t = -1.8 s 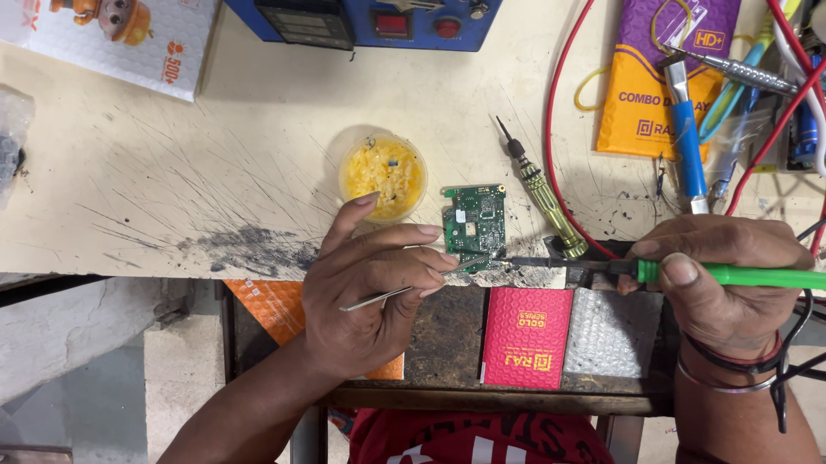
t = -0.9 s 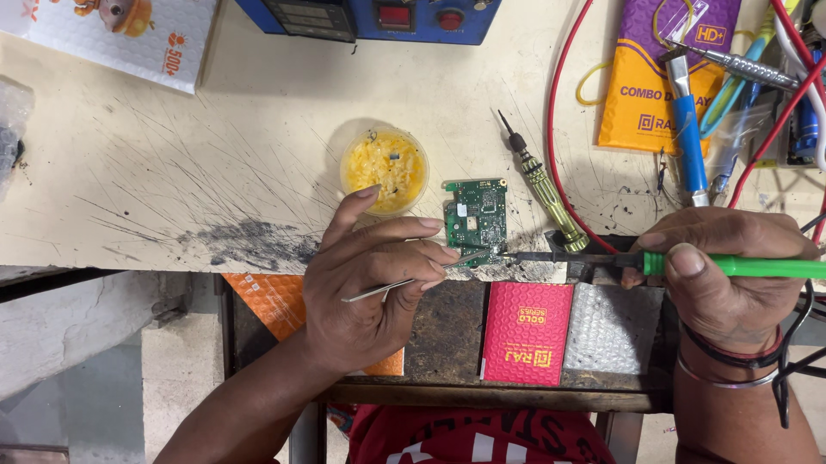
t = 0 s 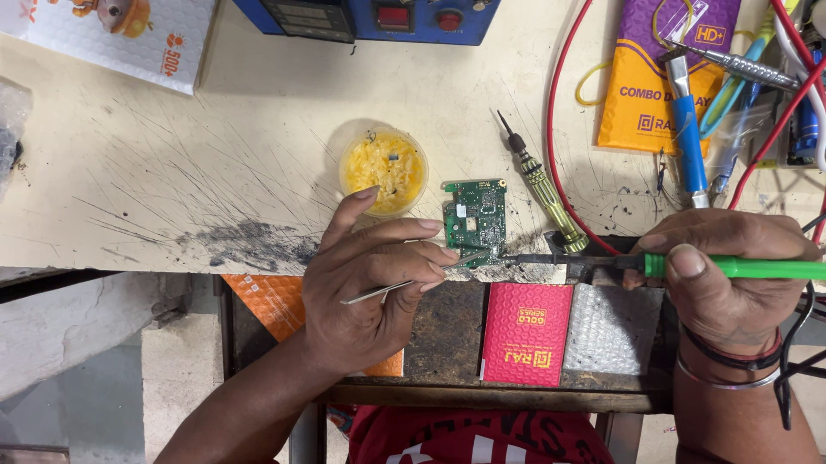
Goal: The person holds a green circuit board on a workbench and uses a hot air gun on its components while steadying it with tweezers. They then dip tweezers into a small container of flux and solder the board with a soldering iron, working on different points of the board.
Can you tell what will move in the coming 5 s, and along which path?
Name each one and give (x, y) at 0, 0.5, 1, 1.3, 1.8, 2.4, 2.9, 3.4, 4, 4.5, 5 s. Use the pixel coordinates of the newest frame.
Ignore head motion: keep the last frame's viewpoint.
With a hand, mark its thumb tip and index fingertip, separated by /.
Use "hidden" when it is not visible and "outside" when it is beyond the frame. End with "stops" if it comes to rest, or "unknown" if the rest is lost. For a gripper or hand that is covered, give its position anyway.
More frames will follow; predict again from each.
green-handled soldering iron: (656, 266) (655, 265) (656, 265) (655, 264) (654, 271) (653, 276) (650, 277) (681, 262) (707, 241) (711, 223) (713, 224)
right hand: (677, 245)/(666, 245) (675, 246)/(665, 246) (680, 246)/(668, 249) (680, 245)/(668, 247) (679, 257)/(667, 249) (676, 261)/(673, 258) (672, 265)/(668, 256) (717, 251)/(700, 242) (762, 234)/(728, 240) (768, 217)/(732, 231) (772, 218)/(735, 228)

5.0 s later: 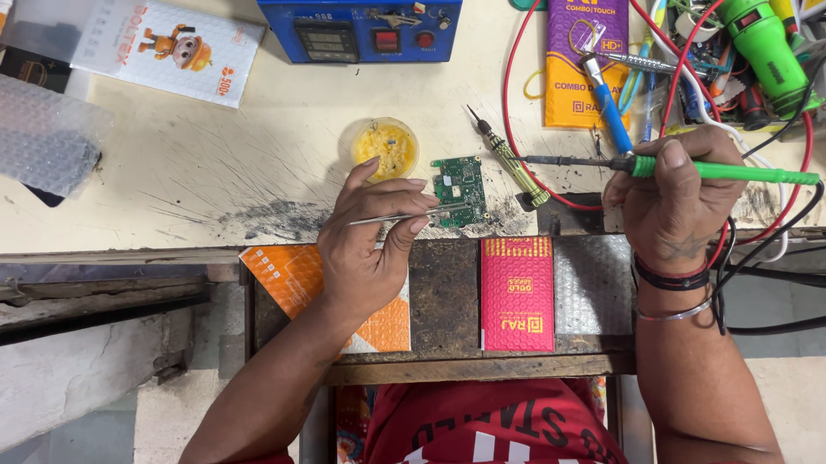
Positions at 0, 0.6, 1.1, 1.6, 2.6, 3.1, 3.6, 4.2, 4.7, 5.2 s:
green-handled soldering iron: (644, 166) (644, 172) (639, 175) (617, 206) (614, 214) (604, 215) stops
metal tweezers: (409, 214) (406, 218) (411, 218) (415, 223) (414, 234) stops
left hand: (428, 215)/(422, 207) (430, 219)/(421, 210) (433, 221)/(425, 212) (435, 224)/(426, 219) (437, 231)/(424, 227) stops
right hand: (680, 149)/(662, 169) (678, 155)/(662, 176) (672, 159)/(657, 175) (639, 191)/(636, 200) (636, 197)/(626, 202) (621, 195)/(614, 202) (613, 201)/(611, 206) stops

